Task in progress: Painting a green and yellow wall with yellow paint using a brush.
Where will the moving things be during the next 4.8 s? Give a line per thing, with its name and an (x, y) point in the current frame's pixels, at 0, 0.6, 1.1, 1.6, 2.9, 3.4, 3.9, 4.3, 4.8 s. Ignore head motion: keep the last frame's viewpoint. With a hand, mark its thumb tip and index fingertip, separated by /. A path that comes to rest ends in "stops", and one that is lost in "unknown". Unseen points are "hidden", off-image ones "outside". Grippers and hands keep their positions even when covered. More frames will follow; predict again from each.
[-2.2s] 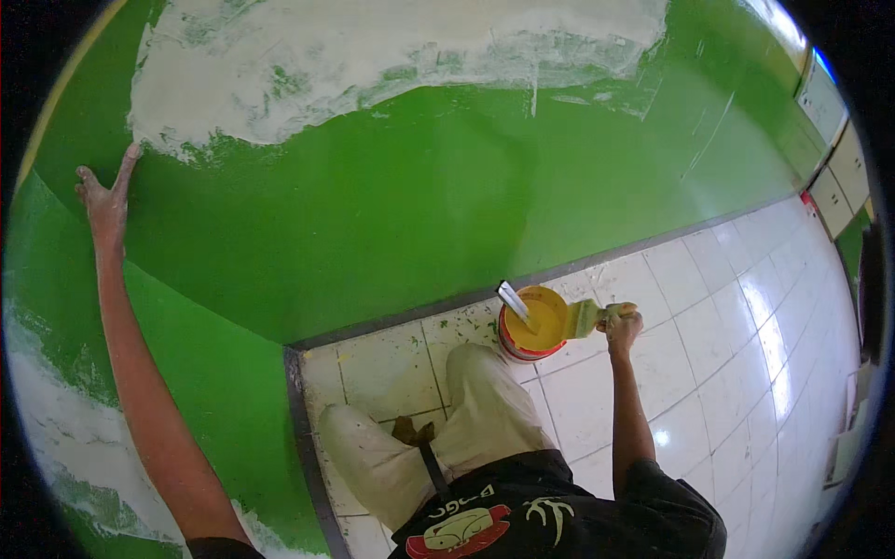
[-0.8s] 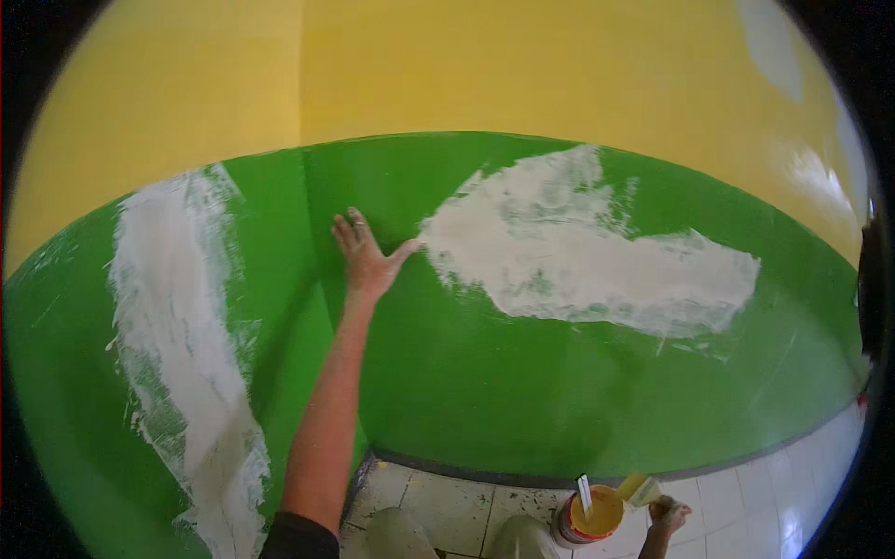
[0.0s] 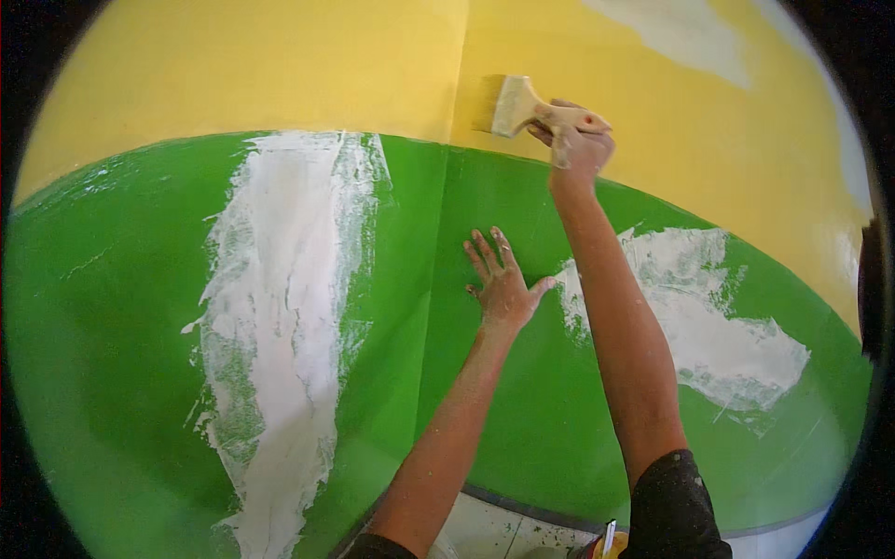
wide wooden paintbrush: (536, 112) (514, 102) (622, 133) (705, 168) (789, 219) (855, 288) (851, 282) hidden (861, 295)
left hand: (556, 281)/(493, 230) (550, 281)/(496, 230) (553, 282)/(492, 231) (554, 281)/(491, 230) (593, 292)/(541, 236) (710, 320)/(647, 269) (755, 338)/(698, 292) (766, 341)/(714, 295) (799, 357)/(764, 323)
right hand: (550, 108)/(559, 104) (523, 100)/(526, 93) (638, 131)/(644, 125) (690, 161)/(695, 158) (789, 232)/(796, 224) (860, 296)/(862, 294) (857, 294)/(859, 293) unknown

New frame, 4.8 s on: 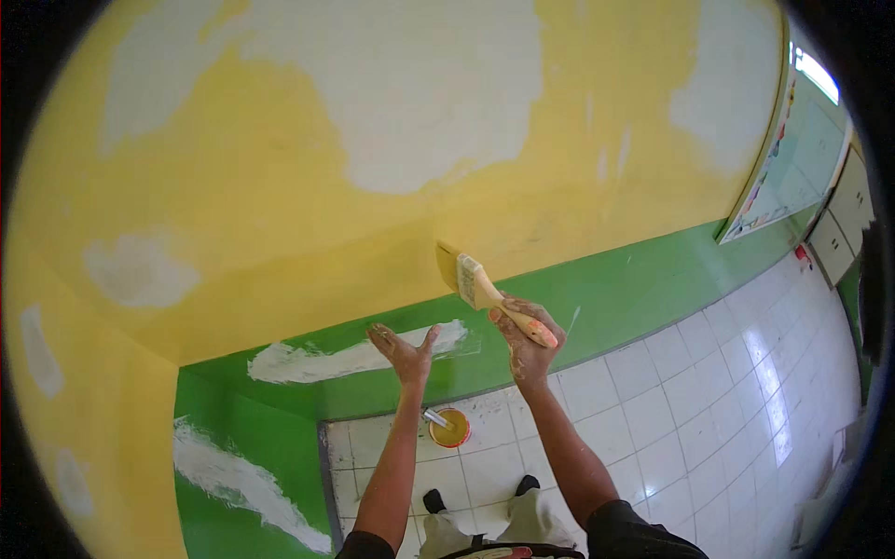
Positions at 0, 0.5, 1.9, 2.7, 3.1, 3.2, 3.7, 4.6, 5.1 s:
wide wooden paintbrush: (488, 295) (674, 247) (729, 226) (721, 217) (733, 212) (727, 217) (750, 212) (721, 205) (747, 202)
left hand: (445, 327)/(382, 323) (469, 313)/(404, 315) (463, 312)/(409, 324) (556, 290)/(501, 294) (561, 290)/(506, 293) stops
right hand: (508, 309)/(514, 299) (676, 257)/(682, 253) (730, 241)/(733, 235) (725, 228)/(728, 226) (732, 224)/(737, 222) (731, 231)/(735, 228) (744, 221)/(748, 221) (725, 218)/(729, 216) (745, 215)/(748, 212)

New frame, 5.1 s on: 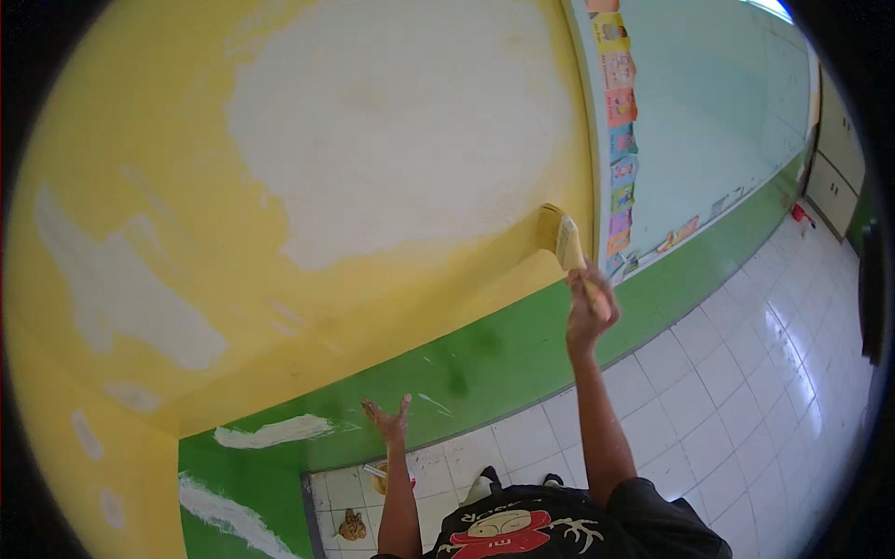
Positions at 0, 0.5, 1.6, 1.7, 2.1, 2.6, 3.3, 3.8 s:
wide wooden paintbrush: (575, 257) (471, 294) (539, 271) (482, 293) (321, 362) (430, 314) (518, 288) (422, 328)
right hand: (572, 279)/(577, 273) (483, 313)/(486, 310) (538, 293)/(541, 287) (482, 314)/(481, 310) (341, 376)/(337, 373) (432, 331)/(430, 329) (515, 308)/(517, 300) (445, 347)/(445, 341)

